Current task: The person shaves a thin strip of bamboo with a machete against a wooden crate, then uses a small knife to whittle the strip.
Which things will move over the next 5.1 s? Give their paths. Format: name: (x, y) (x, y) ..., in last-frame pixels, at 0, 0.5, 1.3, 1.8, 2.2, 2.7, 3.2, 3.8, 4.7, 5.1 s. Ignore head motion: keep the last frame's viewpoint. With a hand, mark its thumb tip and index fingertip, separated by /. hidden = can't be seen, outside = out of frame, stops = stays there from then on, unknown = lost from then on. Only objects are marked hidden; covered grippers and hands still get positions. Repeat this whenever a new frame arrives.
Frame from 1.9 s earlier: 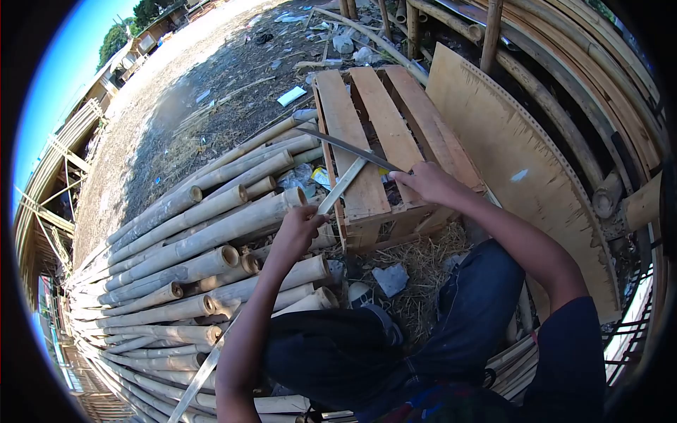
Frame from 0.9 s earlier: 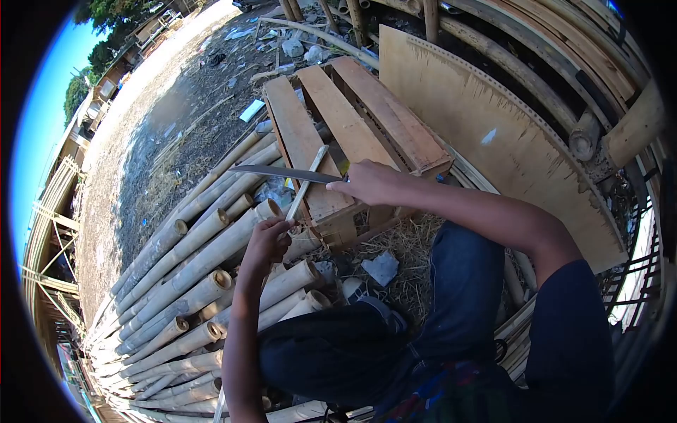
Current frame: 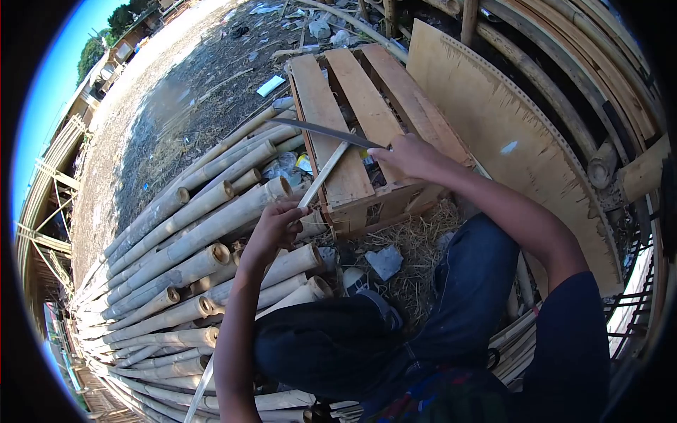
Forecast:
thin bamboo strip: (307, 199) (279, 184) (306, 191) (300, 193) (304, 199) (305, 198) (305, 196) (304, 197) (295, 185) (305, 180)
machete with metal handle: (347, 137) (355, 123) (343, 138) (340, 146) (331, 169) (347, 142) (345, 147) (352, 156) (393, 119) (389, 118)
left hand: (309, 205)/(310, 212) (277, 195)/(286, 197) (306, 201)/(294, 206) (303, 202)/(300, 213) (309, 206)/(301, 211) (307, 205)/(303, 219) (309, 205)/(300, 218) (308, 207)/(297, 215) (298, 193)/(294, 211) (305, 193)/(292, 190)
right hand: (371, 155)/(404, 169) (381, 150)/(414, 156) (365, 162)/(401, 178) (372, 170)/(404, 177) (359, 182)/(401, 194) (376, 165)/(411, 179) (377, 167)/(411, 174) (410, 174)/(410, 159) (426, 139)/(435, 135) (461, 171)/(463, 170)

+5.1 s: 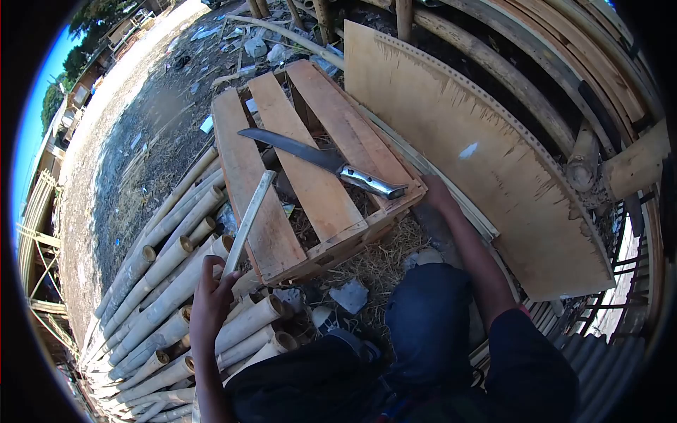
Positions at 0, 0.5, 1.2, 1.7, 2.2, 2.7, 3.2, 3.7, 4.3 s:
thin bamboo strip: (233, 257) (242, 238) (238, 255) (232, 262) (233, 279) (235, 282) (228, 282) (227, 277) (228, 283)
small blue-handled knife: hidden hidden (428, 134) (292, 158) (272, 202) (278, 201) (265, 198) (275, 184) (286, 159)
left hand: (235, 272)/(224, 269) (243, 254)/(232, 251) (248, 266)/(234, 261) (241, 273)/(228, 266) (241, 289)/(228, 287) (241, 294)/(233, 291) (233, 293)/(224, 290) (231, 292)/(225, 289) (237, 296)/(225, 285)
right hand: (416, 187)/(419, 184) (401, 191)/(402, 189) (422, 138)/(430, 141) (289, 166)/(321, 175) (264, 213)/(301, 216) (265, 212)/(304, 214) (255, 221)/(293, 220) (262, 191)/(297, 196) (266, 185)/(267, 168)

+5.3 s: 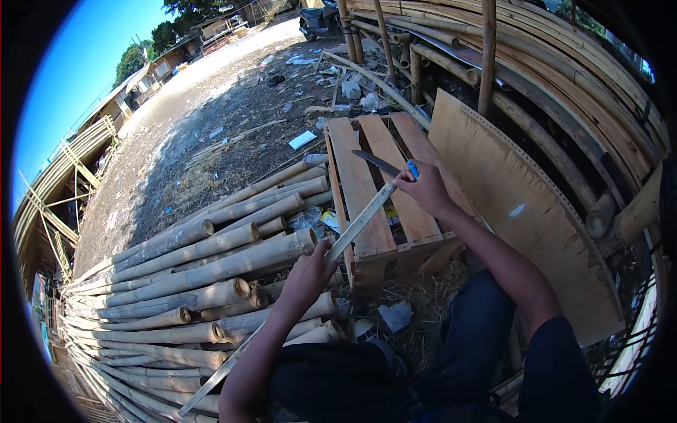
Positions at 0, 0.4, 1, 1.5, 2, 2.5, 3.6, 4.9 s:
thin bamboo strip: (337, 249) (329, 244) (328, 240) (326, 242) (323, 238) (321, 233) (324, 242) (332, 245)
small blue-handled knife: (413, 168) (400, 171) (388, 184) (370, 209) (383, 181) (365, 193) (413, 164) (368, 220)
left hand: (339, 262)/(328, 248) (333, 254)/(322, 241) (331, 251)/(319, 244) (332, 253)/(320, 242) (328, 252)/(316, 241) (328, 240)/(315, 229) (328, 252)/(318, 245) (328, 254)/(330, 257)
right hand: (395, 180)/(407, 182) (391, 175)/(403, 191) (379, 188)/(397, 203) (369, 206)/(392, 221) (371, 196)/(390, 212) (358, 198)/(381, 206) (405, 159)/(420, 182) (363, 226)/(388, 229)

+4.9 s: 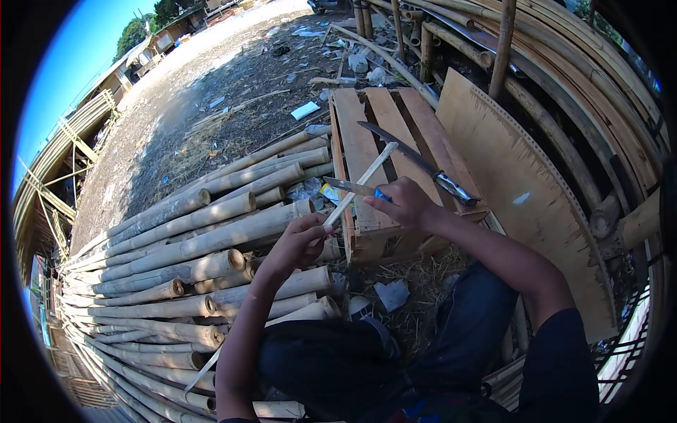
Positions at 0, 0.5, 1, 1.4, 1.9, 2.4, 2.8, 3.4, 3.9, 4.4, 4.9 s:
thin bamboo strip: (333, 217) (336, 219) (330, 215) (324, 214) (311, 209) (317, 206) (317, 204) (313, 202) (313, 204) (328, 213) (329, 212)
small blue-handled knife: (372, 192) (400, 159) (383, 171) (376, 177) (402, 146) (386, 151) (393, 152) (354, 184) (418, 151) (417, 128) (410, 131)
left hand: (329, 226)/(331, 229) (327, 226)/(329, 232) (331, 225)/(328, 223) (328, 226)/(317, 216) (317, 217)/(306, 209) (318, 223)/(306, 213) (318, 221)/(305, 211) (312, 217)/(300, 209) (313, 218)/(300, 208) (321, 210)/(312, 195) (342, 218)/(329, 184)
right hand: (368, 198)/(393, 203) (392, 161)/(408, 179) (381, 168)/(400, 188) (369, 184)/(394, 198) (395, 145)/(411, 173) (376, 153)/(397, 179) (385, 152)/(402, 176) (346, 191)/(373, 205) (412, 129)/(415, 158) (389, 147)/(405, 152) (386, 152)/(402, 155)

